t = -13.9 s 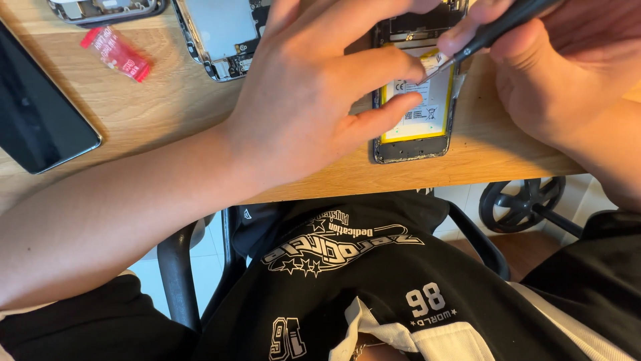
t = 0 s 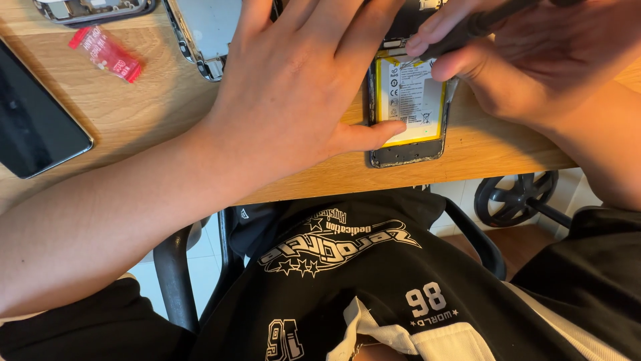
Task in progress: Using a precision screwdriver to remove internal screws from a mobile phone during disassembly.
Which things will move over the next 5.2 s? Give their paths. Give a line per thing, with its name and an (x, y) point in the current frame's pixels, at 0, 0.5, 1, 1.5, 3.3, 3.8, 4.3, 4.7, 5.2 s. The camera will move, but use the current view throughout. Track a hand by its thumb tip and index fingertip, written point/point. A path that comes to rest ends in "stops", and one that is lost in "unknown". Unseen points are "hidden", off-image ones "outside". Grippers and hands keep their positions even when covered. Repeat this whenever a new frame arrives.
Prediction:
black precision screwdriver: (479, 24) (513, 22) (532, 24) (526, 32) (450, 183) (456, 188) (452, 196) (454, 204) (454, 210)
left hand: (402, 121)/outside (412, 75)/(394, 77) (411, 66)/(398, 79) (406, 68)/(398, 85) unknown
right hand: (432, 37)/(434, 57) (523, 36)/(496, 16) (525, 44)/(501, 26) (511, 51)/(496, 36) (503, 225)/(446, 159) (498, 221)/(421, 175) (504, 235)/(432, 180) (501, 245)/(429, 198) (501, 248)/(426, 200)

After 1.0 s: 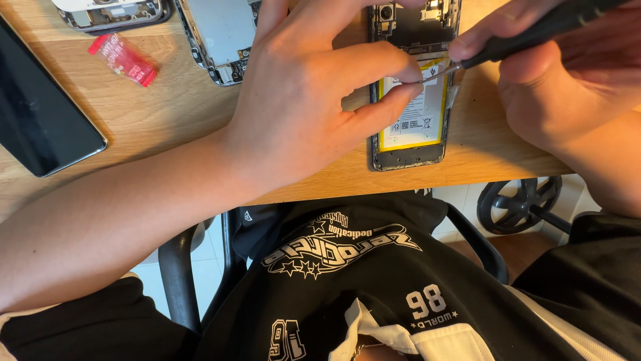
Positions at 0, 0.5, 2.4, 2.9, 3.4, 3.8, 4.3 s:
black precision screwdriver: (531, 35) (524, 43) (452, 185) (458, 189) (454, 198) (456, 205) (456, 210)
right hand: (524, 53)/(502, 37) (510, 60)/(497, 46) (504, 226)/(448, 162) (499, 221)/(424, 178) (505, 235)/(435, 182) (501, 244)/(432, 199) (502, 247)/(430, 201)

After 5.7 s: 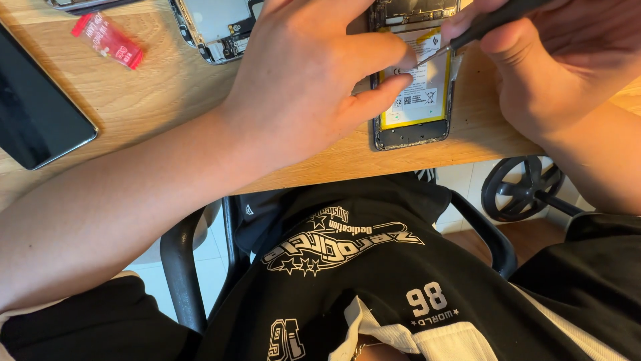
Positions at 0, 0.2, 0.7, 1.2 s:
right hand: (501, 23)/(474, 25) (500, 25)/(471, 24) (500, 32)/(483, 21) (487, 39)/(476, 26)

